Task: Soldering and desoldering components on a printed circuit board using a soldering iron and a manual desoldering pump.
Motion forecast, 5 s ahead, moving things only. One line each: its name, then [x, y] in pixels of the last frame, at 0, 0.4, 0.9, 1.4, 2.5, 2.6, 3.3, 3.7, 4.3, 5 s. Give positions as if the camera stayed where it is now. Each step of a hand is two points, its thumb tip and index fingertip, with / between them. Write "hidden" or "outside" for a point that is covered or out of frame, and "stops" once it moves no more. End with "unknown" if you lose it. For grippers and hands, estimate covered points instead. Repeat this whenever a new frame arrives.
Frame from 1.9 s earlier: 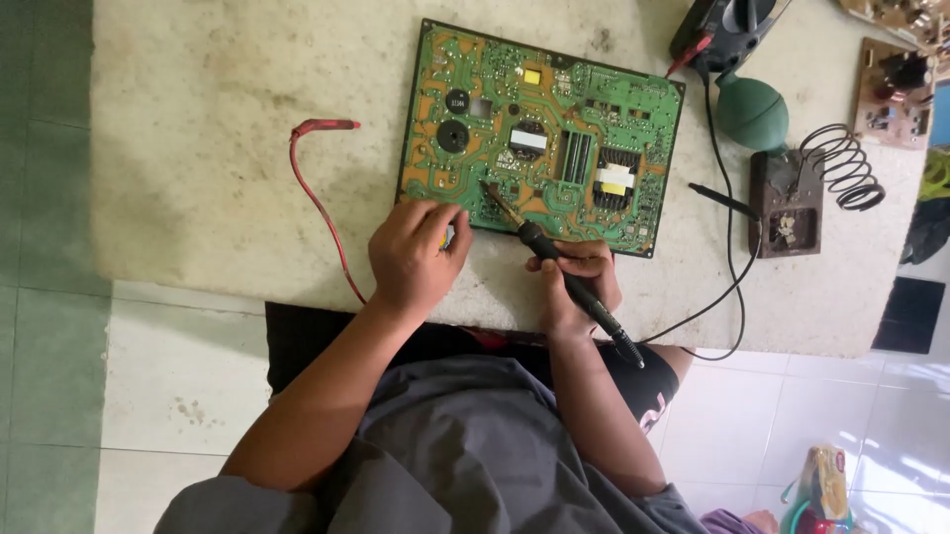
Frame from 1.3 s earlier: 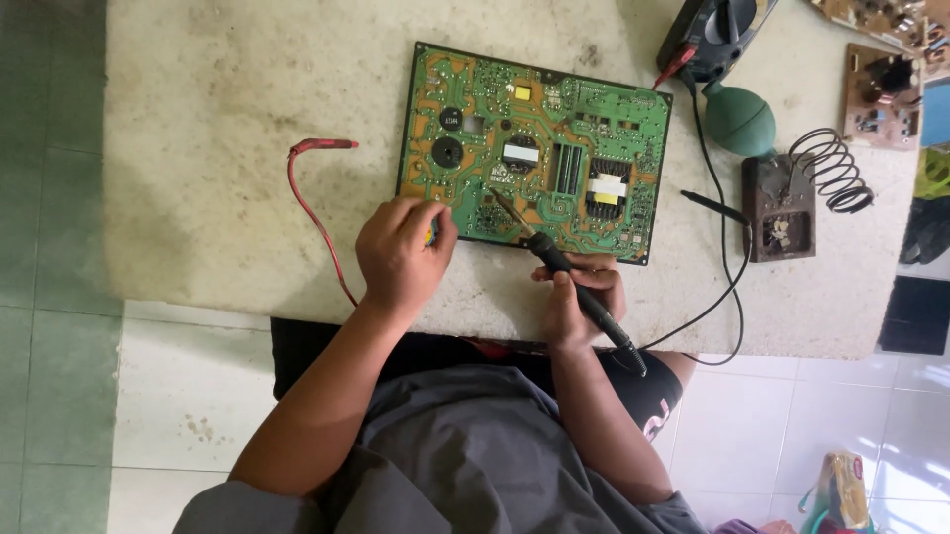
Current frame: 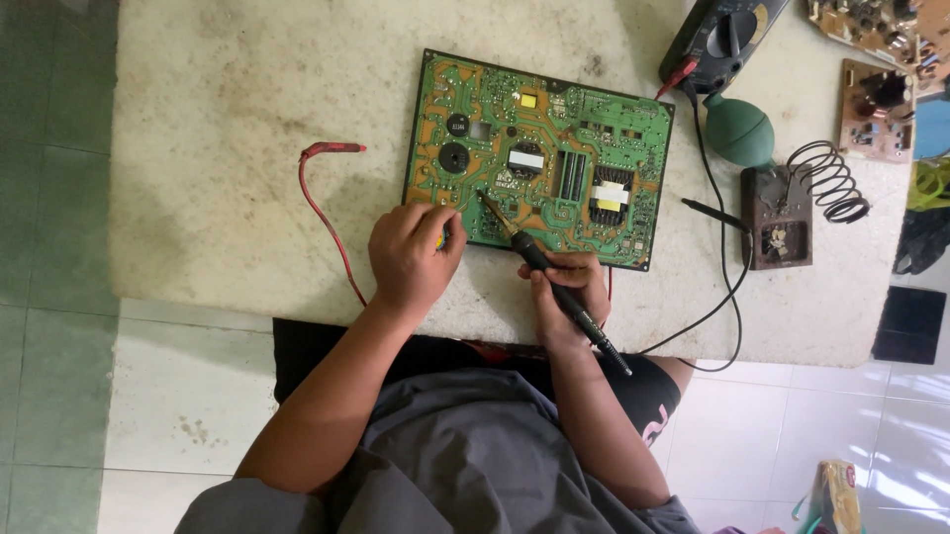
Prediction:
black soldering iron: [555, 283] [555, 282] [555, 282] [557, 282] [557, 284] [558, 282] [641, 306] [632, 319] stops
blue and yellow solder wire spool: [441, 239] [443, 238] [443, 239] [442, 239] [442, 239] [442, 239] [527, 252] hidden hidden hidden
left hand: [450, 211]/[452, 214] [450, 213]/[453, 216] [450, 213]/[453, 214] [450, 212]/[453, 215] [450, 212]/[453, 215] [451, 211]/[454, 214] [541, 229]/[545, 239] stops
right hand: [533, 271]/[545, 277] [531, 270]/[542, 275] [532, 270]/[545, 277] [532, 270]/[544, 278] [533, 269]/[545, 275] [538, 267]/[550, 273] [641, 305]/[647, 313] [631, 316]/[635, 327] [622, 309]/[628, 320] [620, 308]/[626, 320]

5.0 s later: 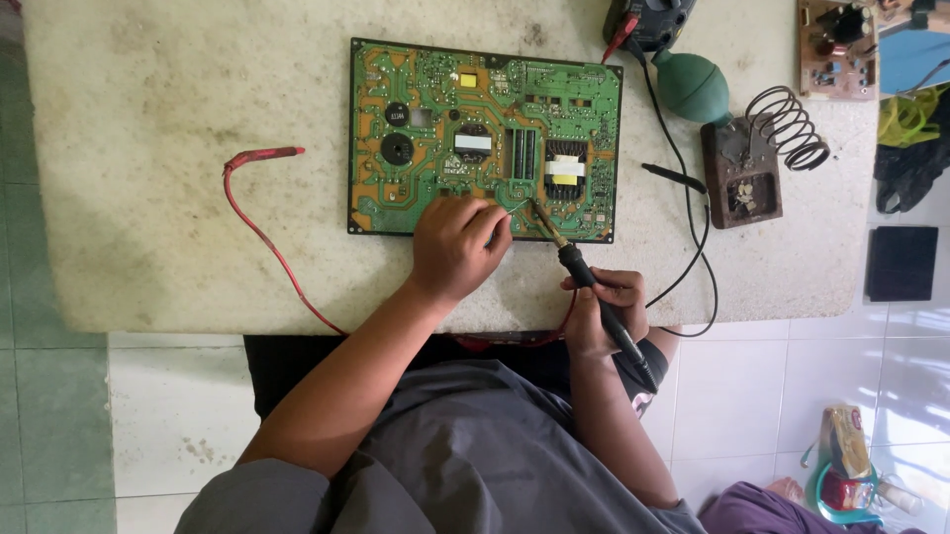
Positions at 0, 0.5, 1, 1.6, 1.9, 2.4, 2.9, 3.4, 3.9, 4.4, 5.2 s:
right hand: [584, 283]/[592, 295] [584, 283]/[591, 296] [584, 284]/[592, 296] [603, 291]/[606, 299] [612, 300]/[613, 307] [597, 304]/[602, 315] stops

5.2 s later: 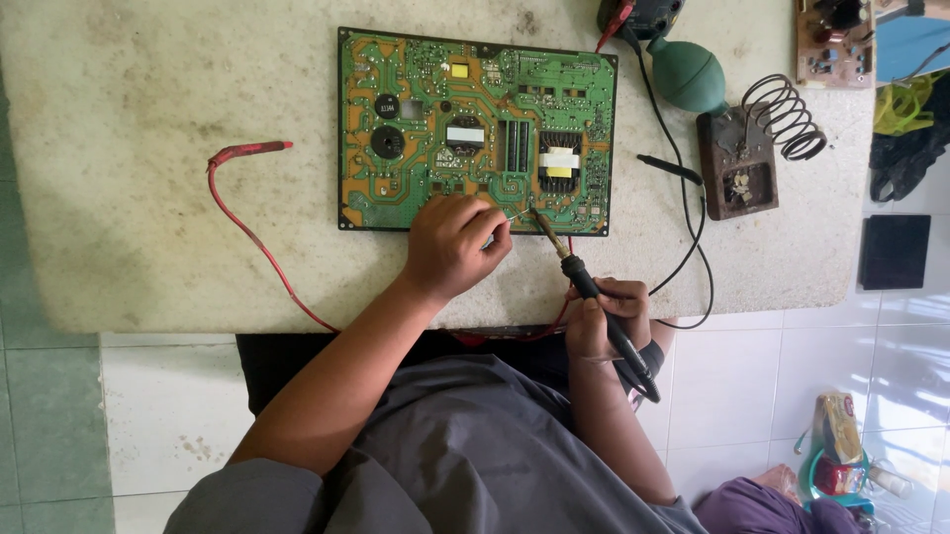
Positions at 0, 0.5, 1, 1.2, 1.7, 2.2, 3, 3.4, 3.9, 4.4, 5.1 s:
black soldering iron: [595, 301] [606, 298] [608, 288] [609, 241] [582, 205] [575, 210] [571, 210] [572, 209] [571, 210] [572, 210] [592, 209]
blue and yellow solder wire spool: hidden hidden [456, 208] [462, 139] [460, 138] [463, 138] [462, 139] [461, 136] [460, 138] [459, 137] [452, 133]
left hand: [493, 215]/[495, 230] [492, 217]/[494, 232] [467, 184]/[471, 193] [471, 122]/[469, 130] [465, 124]/[463, 128] [467, 123]/[465, 126] [467, 123]/[465, 126] [466, 120]/[465, 126] [467, 122]/[464, 125] [465, 124]/[463, 126] [464, 116]/[467, 118]
right hand: [589, 295]/[596, 308] [611, 304]/[613, 307] [612, 292]/[618, 287] [609, 239]/[616, 233] [571, 200]/[584, 207] [559, 208]/[574, 213] [558, 205]/[570, 211] [557, 203]/[570, 209] [558, 206]/[571, 211] [558, 205]/[569, 211] [582, 208]/[593, 220]

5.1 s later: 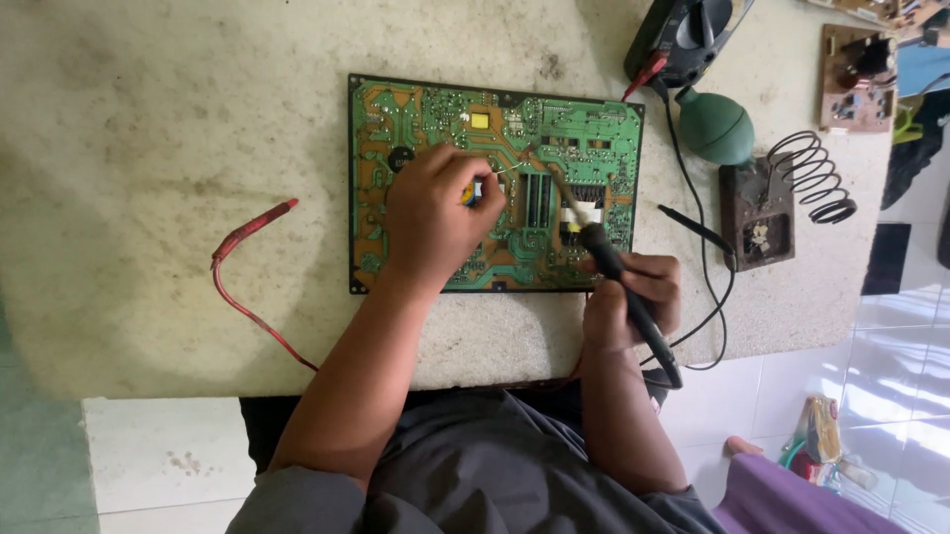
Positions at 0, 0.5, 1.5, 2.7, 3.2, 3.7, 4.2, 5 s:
black soldering iron: [615, 271] [673, 307] [860, 296] [823, 238] stops
blue and yellow solder wire spool: [471, 193] [437, 185] [150, 34] [174, 32] [164, 34] stops
left hand: [484, 176]/[488, 180] [452, 218]/[466, 162] [175, 65]/[158, 15] [156, 2]/outside outside outside outside outside
right hand: [605, 273]/[615, 285] [699, 351]/[707, 326] [866, 310]/[887, 322] [808, 243]/[850, 241] [774, 265]/[822, 277] [781, 287]/[814, 287] [789, 287]/[820, 282] [791, 286]/[817, 274]

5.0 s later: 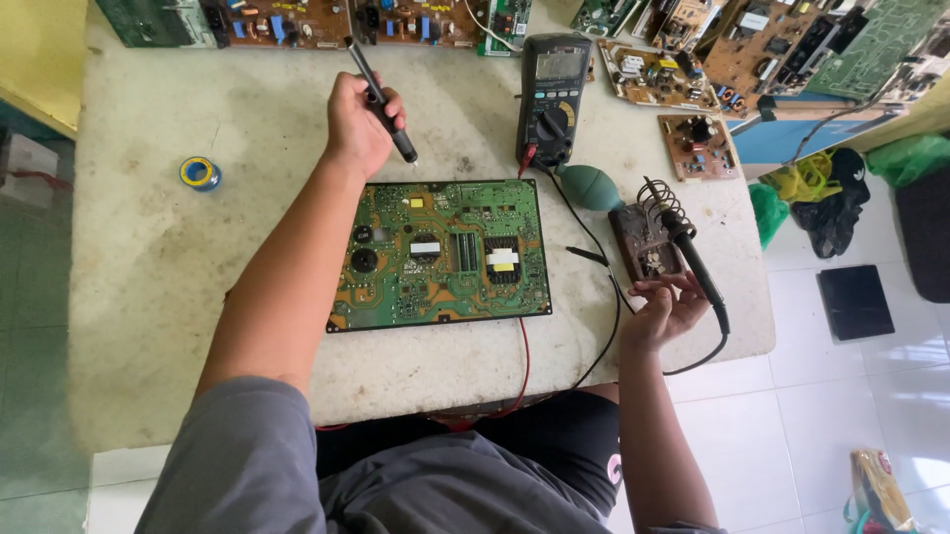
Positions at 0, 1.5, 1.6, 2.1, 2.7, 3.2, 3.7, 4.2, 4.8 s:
black soldering iron: [692, 255] [758, 369] [734, 363] [536, 330] [526, 326] [527, 330] [524, 330] [524, 330] [538, 321]
black desoldering pump: [382, 101] [323, 285] [325, 282] [331, 289] [320, 289] [352, 281] [350, 279] [353, 279] [306, 316]
left hand: [364, 82]/[377, 83] [331, 294]/[331, 276] [335, 291]/[335, 274] [347, 290]/[341, 274] [333, 284]/[328, 274] [366, 281]/[362, 269] [364, 278]/[361, 268] [367, 279]/[363, 269] [304, 332]/[332, 316]
right hand: [668, 291]/[684, 278] [801, 433]/[790, 414] [804, 444]/[771, 375] [542, 343]/[550, 334] [527, 330]/[537, 332] [526, 332]/[539, 337] [521, 330]/[534, 335] [520, 331]/[533, 336] [545, 330]/[554, 332]

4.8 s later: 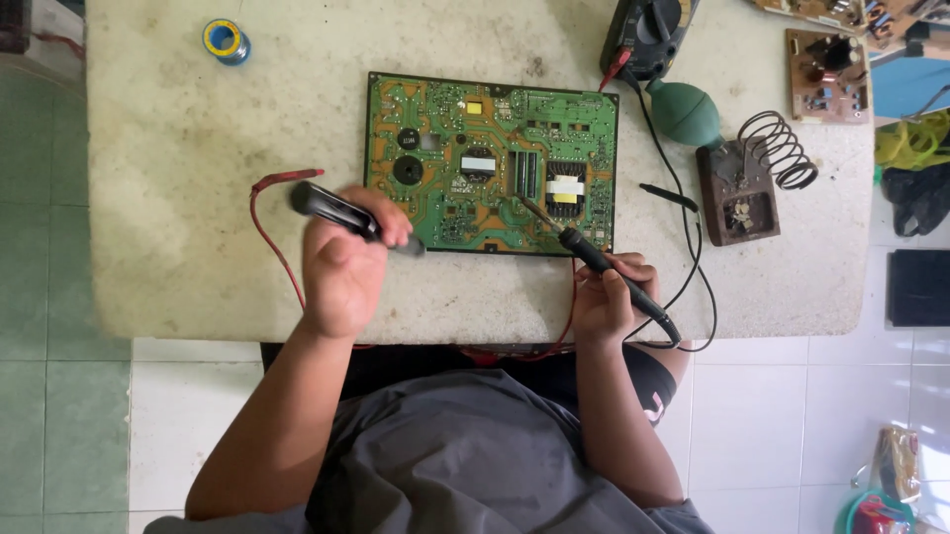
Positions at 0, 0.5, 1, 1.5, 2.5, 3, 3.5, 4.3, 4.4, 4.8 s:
black desoldering pump: [356, 220] [384, 261] [381, 247] [360, 218] [422, 188] [416, 187] [422, 186] [356, 263] [354, 272] [350, 277]
left hand: [354, 238]/[384, 224] [335, 263]/[428, 263] [383, 242]/[380, 216] [401, 227]/[389, 210] [449, 195]/[436, 176] [443, 187]/[426, 174] [450, 188]/[433, 177] [333, 285]/[384, 283] [326, 297]/[383, 289] [308, 313]/[381, 295]
right hand: [609, 272]/[619, 276] [610, 273]/[623, 276] [610, 273]/[623, 275] [613, 275]/[623, 275] [594, 272]/[605, 279] [587, 269]/[600, 277] [587, 269]/[599, 279] [606, 274]/[615, 276] stops

